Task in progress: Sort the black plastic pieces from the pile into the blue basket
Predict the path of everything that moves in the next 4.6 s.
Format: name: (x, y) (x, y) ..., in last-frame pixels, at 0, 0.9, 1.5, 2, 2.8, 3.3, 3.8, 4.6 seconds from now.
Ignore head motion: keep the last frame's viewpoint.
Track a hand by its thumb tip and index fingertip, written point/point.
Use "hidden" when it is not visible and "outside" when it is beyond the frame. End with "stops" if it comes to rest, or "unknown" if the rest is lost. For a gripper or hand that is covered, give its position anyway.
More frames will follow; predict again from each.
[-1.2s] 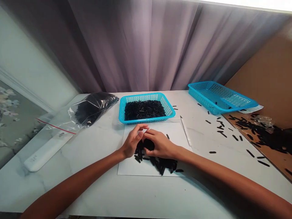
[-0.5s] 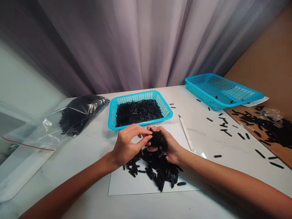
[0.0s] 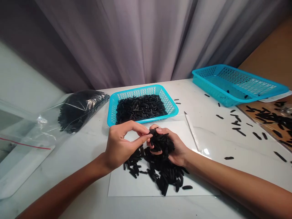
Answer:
handful of black plastic pieces: (161, 142) (158, 146) (160, 145) (159, 144) (158, 144) stops
left hand: (150, 134)/(147, 135) (149, 136)/(145, 140) (148, 138)/(147, 142) (145, 140)/(146, 141) (144, 139)/(145, 143) (144, 135)/(144, 139) (105, 121)/(106, 125) (147, 143)/(142, 144)
right hand: (155, 130)/(153, 132) (152, 134)/(151, 134) (150, 140)/(152, 138) (149, 141)/(151, 139) (147, 142)/(150, 142) (146, 149)/(148, 148) (149, 144)/(150, 144) (150, 141)/(151, 139)

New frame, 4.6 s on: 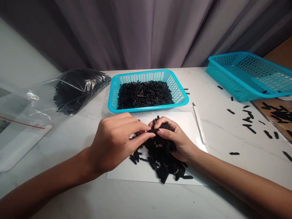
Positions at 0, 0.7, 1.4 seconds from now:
single black plastic piece: (153, 131) (147, 120) hidden
left hand: (153, 131)/(147, 132) (146, 120)/(140, 123) (151, 127)/(153, 125)

